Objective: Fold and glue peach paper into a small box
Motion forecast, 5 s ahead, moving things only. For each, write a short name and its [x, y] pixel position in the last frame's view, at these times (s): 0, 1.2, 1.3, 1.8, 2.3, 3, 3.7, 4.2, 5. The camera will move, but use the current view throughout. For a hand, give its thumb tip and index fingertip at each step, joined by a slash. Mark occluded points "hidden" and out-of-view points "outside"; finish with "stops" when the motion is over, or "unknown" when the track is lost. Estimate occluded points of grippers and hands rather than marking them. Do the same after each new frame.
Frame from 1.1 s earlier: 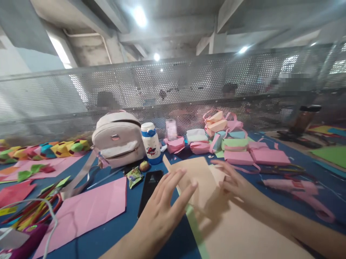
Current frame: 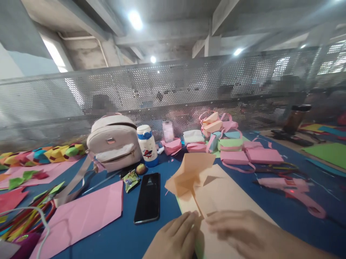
creased peach paper sheet: [191, 186] [190, 178] [189, 178] [189, 182] stops
left hand: [193, 237]/[199, 224] [198, 214]/[200, 207] [198, 214]/[199, 210] [198, 213]/[200, 205] [197, 213]/[199, 202] [202, 226]/[197, 200] stops

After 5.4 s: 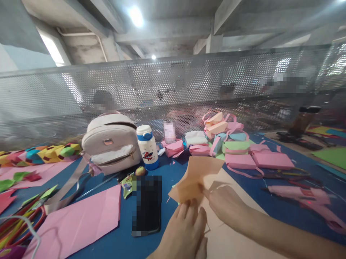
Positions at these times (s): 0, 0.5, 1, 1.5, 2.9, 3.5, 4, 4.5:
creased peach paper sheet: [194, 189] [194, 188] [194, 188] [193, 188] [194, 188] [194, 188] [190, 181] [194, 186]
right hand: [216, 201]/[201, 187] [213, 201]/[202, 191] [208, 209]/[199, 203] [208, 205]/[200, 202] [213, 199]/[200, 187] [206, 203]/[200, 207] unknown

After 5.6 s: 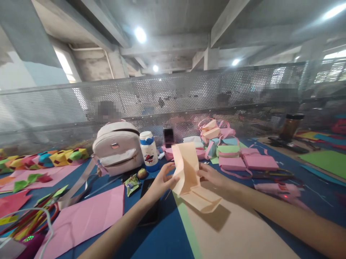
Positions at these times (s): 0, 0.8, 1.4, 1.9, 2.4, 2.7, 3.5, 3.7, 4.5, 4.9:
left hand: [179, 176]/[177, 165] [197, 197]/[173, 164] [200, 203]/[174, 167] [204, 202]/[201, 183] [198, 195]/[183, 166] [190, 194]/[185, 174] [187, 191]/[190, 175] [187, 193]/[191, 178] [188, 188]/[189, 169] [190, 185]/[189, 169]
right hand: [191, 171]/[187, 169] [194, 192]/[190, 196] [190, 208]/[178, 187] [187, 196]/[183, 197] [186, 193]/[182, 194] [189, 184]/[185, 188] [187, 188]/[186, 195] [189, 188]/[191, 193] [190, 186]/[186, 192] [192, 189]/[192, 191]

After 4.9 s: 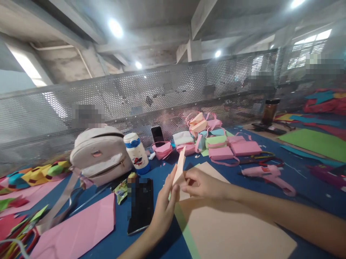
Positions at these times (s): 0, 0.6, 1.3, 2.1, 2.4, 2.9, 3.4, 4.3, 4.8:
creased peach paper sheet: [181, 173] [177, 187] [185, 185] [188, 194] [188, 192] [188, 192] [192, 192] [194, 191] [192, 189]
left hand: [178, 184]/[177, 167] [179, 185]/[151, 157] [179, 196]/[175, 177] [177, 195]/[183, 192] [175, 193]/[179, 200] [170, 191]/[178, 196] [181, 195]/[180, 211] [183, 194]/[184, 199] [181, 194]/[179, 206]
right hand: [180, 188]/[181, 190] [184, 202]/[183, 205] [179, 194]/[176, 201] [177, 186]/[182, 197] [180, 180]/[187, 195] [183, 186]/[177, 189] [182, 187]/[182, 190] [182, 192]/[180, 192] [187, 184]/[181, 180]

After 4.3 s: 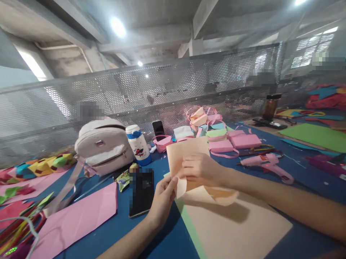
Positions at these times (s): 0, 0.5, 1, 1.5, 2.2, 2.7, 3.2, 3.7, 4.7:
creased peach paper sheet: [192, 175] [191, 172] [175, 159] [171, 161] [174, 158] [178, 158] [179, 158] [180, 161] [177, 159]
left hand: [182, 176]/[182, 183] [180, 176]/[178, 189] [173, 173]/[173, 183] [174, 175]/[173, 184] [172, 173]/[176, 173] [177, 176]/[176, 164] [176, 174]/[178, 166] [177, 176]/[179, 166] [177, 173]/[175, 161]
right hand: [181, 176]/[179, 177] [185, 167]/[180, 164] [183, 184]/[186, 187] [186, 174]/[184, 179] [180, 179]/[180, 171] [184, 176]/[186, 169] [185, 177]/[189, 171] [181, 179]/[178, 178] [179, 168]/[179, 175]

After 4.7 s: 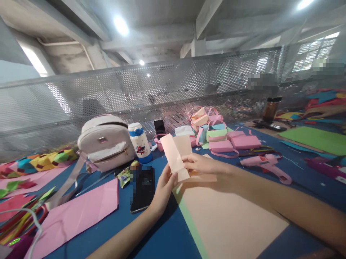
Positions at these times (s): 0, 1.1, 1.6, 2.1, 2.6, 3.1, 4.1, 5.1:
creased peach paper sheet: [179, 157] [194, 175] [196, 172] [174, 155] [169, 156] [174, 157] [178, 160] [183, 159]
left hand: [178, 170]/[177, 159] [186, 176]/[189, 171] [185, 177]/[189, 168] [175, 169]/[176, 162] [171, 169]/[168, 165] [179, 174]/[174, 173] [192, 177]/[190, 177] [189, 174]/[186, 182]
right hand: [181, 166]/[180, 172] [182, 171]/[182, 172] [180, 173]/[181, 177] [183, 154]/[184, 155] [178, 183]/[175, 171] [184, 177]/[182, 156] [190, 178]/[190, 182] [185, 174]/[189, 182]

